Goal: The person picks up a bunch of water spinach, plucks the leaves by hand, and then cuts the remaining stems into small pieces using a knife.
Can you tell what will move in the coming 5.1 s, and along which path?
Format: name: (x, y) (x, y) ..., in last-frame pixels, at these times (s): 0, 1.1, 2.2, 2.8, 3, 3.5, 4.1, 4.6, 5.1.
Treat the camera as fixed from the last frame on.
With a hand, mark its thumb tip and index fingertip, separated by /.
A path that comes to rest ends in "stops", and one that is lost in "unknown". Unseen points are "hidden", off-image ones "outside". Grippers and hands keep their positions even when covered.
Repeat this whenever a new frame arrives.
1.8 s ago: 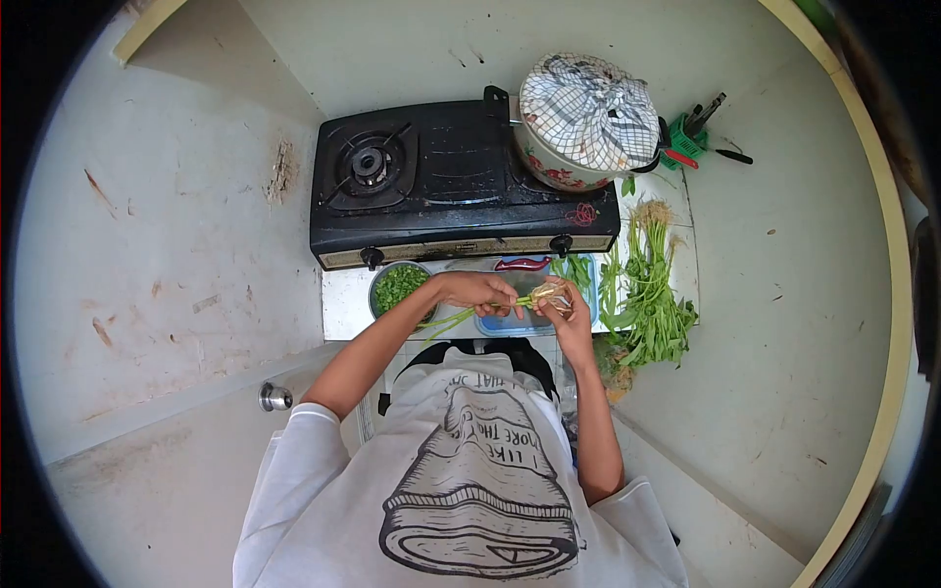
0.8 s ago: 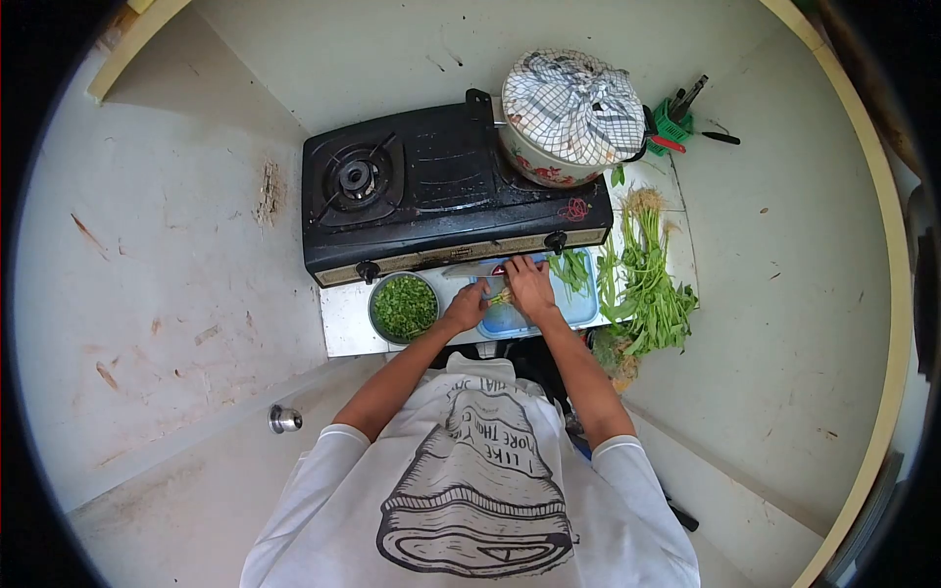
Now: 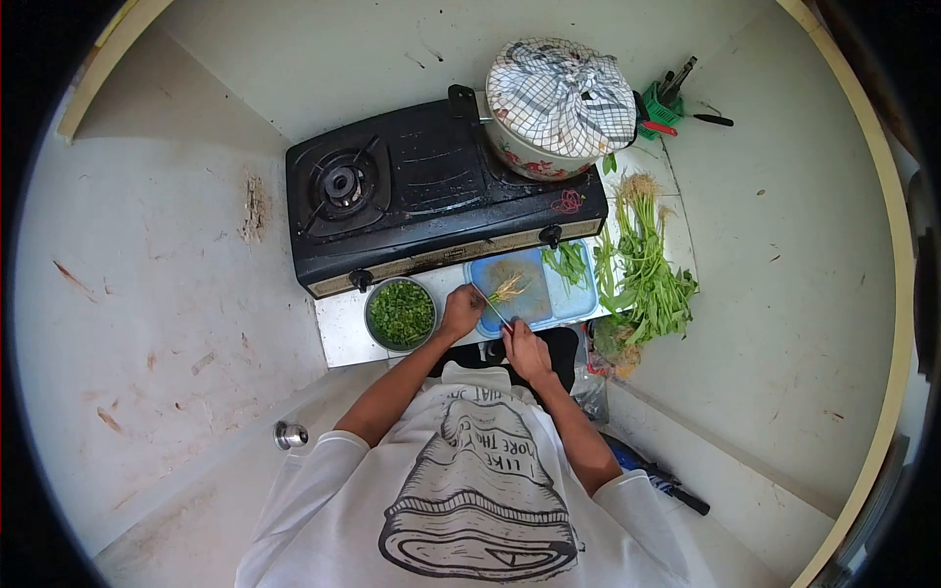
red-handled kitchen knife: (498, 316) (506, 318) (516, 323) (539, 326) (531, 326) (542, 334) (596, 391) (659, 439) (657, 426)
small bunch of water spinach stems: (479, 303) (482, 302) (485, 267) (474, 272) stops
water spinach root ends: (509, 288) (509, 291) (507, 285) (509, 284) (513, 290) (534, 302) (604, 361) hidden hidden
left hand: (483, 302)/(481, 297) (483, 303)/(479, 300) (490, 268)/(492, 260) (504, 298)/(503, 278) (506, 297)/(506, 282) (523, 307)/(532, 295) (590, 362)/(600, 355) (661, 396)/(673, 393) (635, 388)/(646, 376)
right hand: (504, 331)/(516, 330) (511, 336)/(524, 338) (522, 342)/(534, 343) (542, 345)/(550, 350) (535, 338)/(538, 344) (541, 347)/(537, 358) (588, 397)/(577, 403) (648, 441)/(637, 443) (646, 429)/(636, 433)

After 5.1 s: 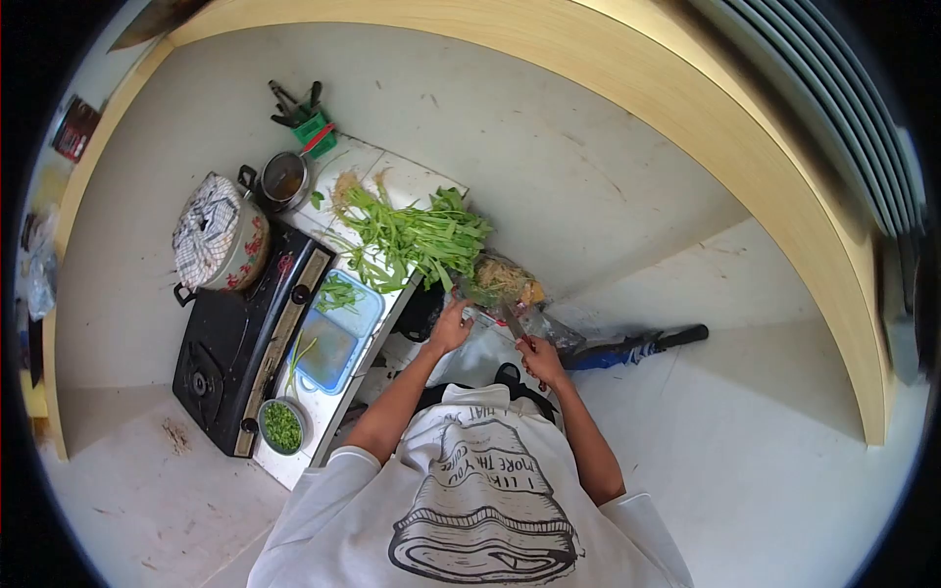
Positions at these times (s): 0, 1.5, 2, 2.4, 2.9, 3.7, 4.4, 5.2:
red-handled kitchen knife: (516, 329) (334, 360) (337, 340) (335, 337) (336, 336) (335, 342) (325, 352) (338, 359)
small bunch of water spinach stems: (296, 360) (303, 356) (318, 339) (318, 344) (311, 356) (318, 346) (316, 343) (315, 338)
left hand: (472, 319)/(472, 300) (296, 372)/(291, 364) (311, 354)/(307, 346) (315, 355)/(306, 352) (291, 376)/(290, 373) (313, 363)/(309, 362) stops
right hand: (518, 340)/(519, 350) (341, 369)/(355, 365) (344, 344)/(359, 338) (344, 342)/(355, 334) (347, 341)/(359, 333) (347, 346)/(359, 337) (335, 359)/(347, 349) (345, 368)/(359, 359)

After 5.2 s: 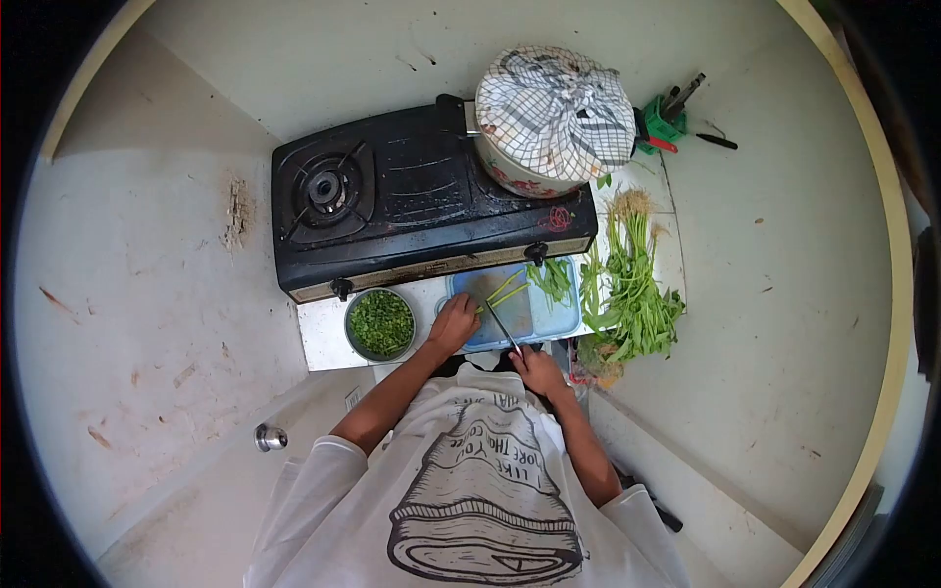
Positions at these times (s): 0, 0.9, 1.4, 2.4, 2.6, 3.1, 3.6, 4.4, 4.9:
red-handled kitchen knife: (507, 335) (601, 354) (602, 355) (566, 338) (559, 333) (532, 320) (509, 308) stops
small bunch of water spinach stems: (501, 293) (513, 294) (527, 286) (509, 290) (497, 301) (494, 303) stops
left hand: (477, 318)/(474, 305) (581, 319)/(582, 312) (560, 292)/(556, 290) (512, 299)/(514, 286) (500, 310)/(502, 299) (498, 311)/(496, 301) stops
right hand: (512, 354)/(522, 353) (594, 372)/(592, 381) (598, 367)/(598, 373) (567, 349)/(571, 349) (562, 347)/(568, 348) (537, 335)/(546, 335) (516, 332)/(525, 331) stops

